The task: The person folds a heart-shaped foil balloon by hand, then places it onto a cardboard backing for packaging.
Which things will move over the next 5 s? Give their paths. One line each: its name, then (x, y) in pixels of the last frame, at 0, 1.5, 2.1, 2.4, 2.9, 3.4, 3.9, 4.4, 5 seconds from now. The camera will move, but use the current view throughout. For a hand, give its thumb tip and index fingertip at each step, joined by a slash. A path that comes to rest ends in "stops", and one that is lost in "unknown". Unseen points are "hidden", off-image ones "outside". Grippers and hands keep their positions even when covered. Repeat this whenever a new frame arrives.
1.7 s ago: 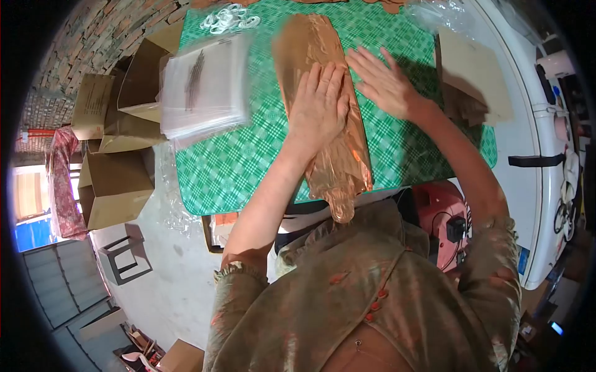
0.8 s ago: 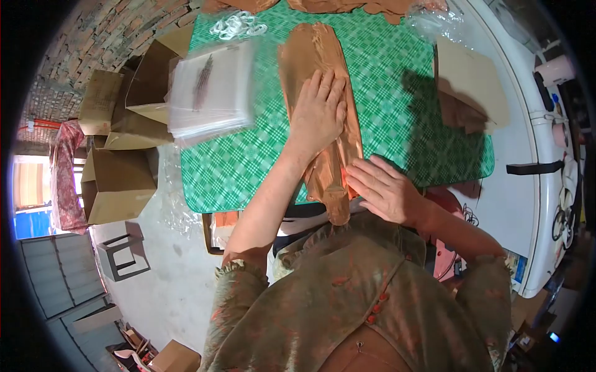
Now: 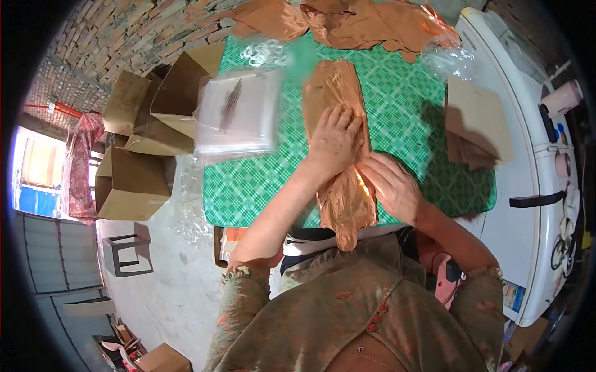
rose gold foil balloon: (341, 149) (340, 148) (339, 152) (338, 153) (338, 152) (338, 150) (338, 151) (345, 169) (349, 177)
left hand: (360, 139)/(358, 115) (352, 145)/(352, 120) (350, 143)/(352, 119) (348, 140)/(351, 118) (346, 140)/(347, 119) (346, 140)/(347, 121) (344, 140)/(347, 121) (325, 167)/(337, 147) (331, 190)/(353, 168)
right hand: (375, 186)/(365, 167) (315, 102)/(300, 94) (366, 132)/(360, 107) (375, 228)/(366, 181) (364, 220)/(353, 205) (365, 207)/(352, 195) (360, 165)/(348, 153) (368, 183)/(357, 169) (368, 198)/(362, 175)

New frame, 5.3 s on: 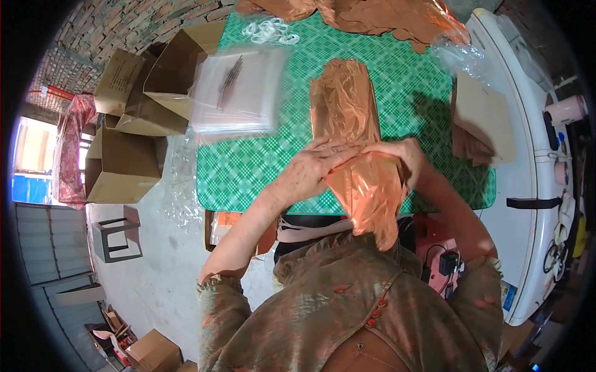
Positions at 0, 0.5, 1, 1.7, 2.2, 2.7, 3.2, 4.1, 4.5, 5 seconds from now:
rose gold foil balloon: (356, 151) (348, 105) (350, 118) (347, 147) (346, 147) (347, 149) (346, 150) (350, 157) stops
left hand: (331, 172)/(359, 148) (330, 129)/(330, 110) (323, 151)/(328, 123) (339, 180)/(354, 153) (342, 184)/(362, 154) (346, 163)/(354, 120) (354, 98)/(356, 77) stops
right hand: (377, 176)/(366, 156) (365, 117)/(362, 116) (368, 134)/(360, 124) (385, 136)/(364, 113) (373, 140)/(354, 121) (371, 140)/(355, 123) (370, 139)/(354, 121) (388, 185)/(384, 172) (393, 215)/(382, 203) (382, 191)/(372, 177)

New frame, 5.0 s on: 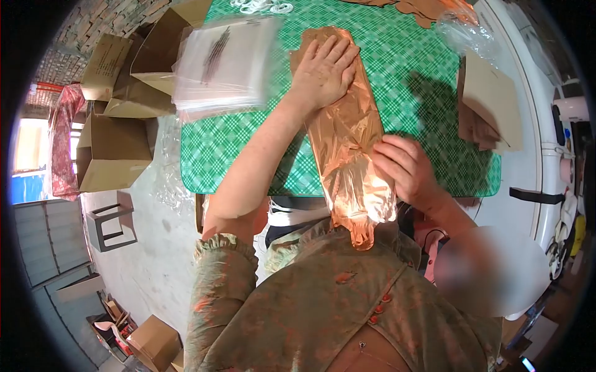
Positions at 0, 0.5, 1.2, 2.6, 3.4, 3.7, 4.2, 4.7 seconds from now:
rose gold foil balloon: (346, 134) (346, 130) (337, 59) (325, 67) (327, 68) stops
right hand: (382, 172)/(372, 156) (367, 139)/(354, 127) (348, 78)/(346, 82) (342, 79)/(344, 87) (346, 79)/(344, 84) (353, 73)/(353, 78) (373, 102)/(375, 109) (370, 103)/(376, 113)

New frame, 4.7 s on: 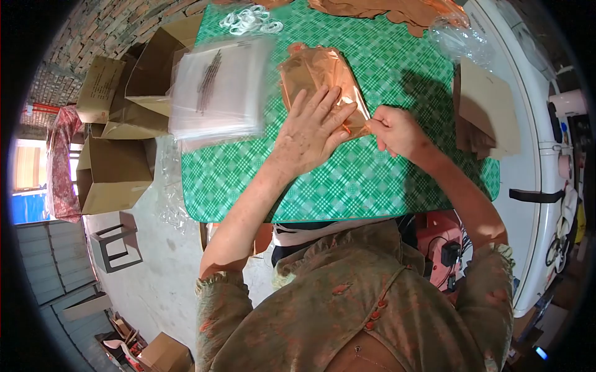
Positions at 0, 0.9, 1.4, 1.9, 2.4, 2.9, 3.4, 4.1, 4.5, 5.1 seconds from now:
left hand: (346, 133)/(353, 105) (347, 133)/(347, 96) (347, 124)/(347, 88) (348, 128)/(352, 94) (350, 128)/(356, 95) (356, 136)/(366, 107) (356, 136)/(365, 108) (355, 137)/(364, 109) (356, 140)/(360, 115) (357, 136)/(362, 109)
right hand: (367, 123)/(374, 133) (343, 138)/(352, 92) (348, 69)/(355, 69) (335, 66)/(346, 65) (336, 64)/(341, 66) (336, 62)/(343, 63) (333, 54)/(342, 56) (329, 82)/(317, 60) (299, 106)/(279, 92) (317, 65)/(325, 49)

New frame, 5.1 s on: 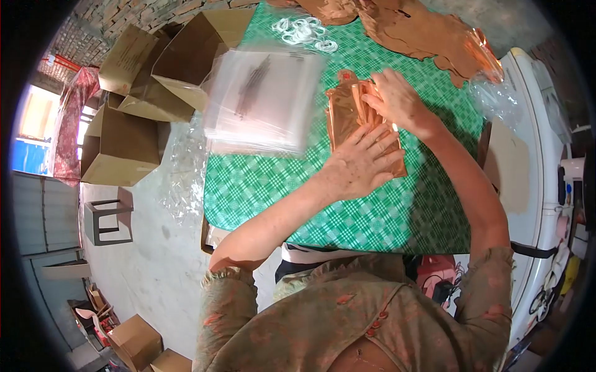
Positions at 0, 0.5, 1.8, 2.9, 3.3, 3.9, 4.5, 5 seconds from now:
rose gold foil balloon: (363, 128) (365, 126) (379, 230) (387, 214) stops
left hand: (391, 177)/(400, 151) (392, 177)/(401, 153) (338, 242)/(353, 225) (391, 184)/(403, 156) (392, 189)/(405, 157) unknown
right hand: (366, 98)/(376, 83) (374, 101)/(376, 100) (397, 247)/(397, 238) (426, 244)/(417, 231) (368, 244)/(368, 233) (359, 232)/(369, 226) (363, 229)/(368, 221) (370, 219)/(376, 218)

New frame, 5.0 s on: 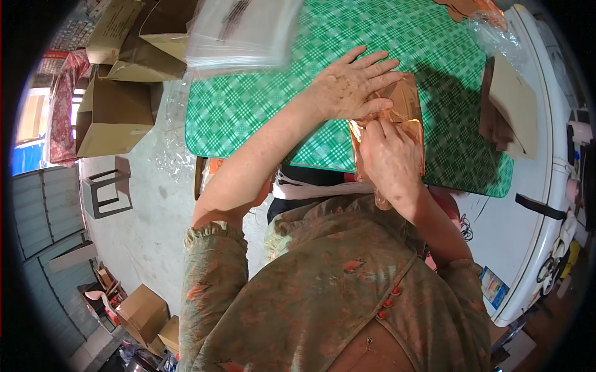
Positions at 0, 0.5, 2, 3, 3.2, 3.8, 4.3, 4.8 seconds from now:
left hand: (389, 105)/(401, 71) (388, 106)/(401, 72) (350, 138)/(358, 121) (374, 124)/(390, 95) stops
right hand: (366, 137)/(372, 135) (367, 146)/(367, 132) (371, 171)/(369, 154) (417, 179)/(405, 160) (414, 178)/(402, 157) (422, 167)/(417, 152) (426, 145)/(426, 129) (435, 177)/(433, 153)

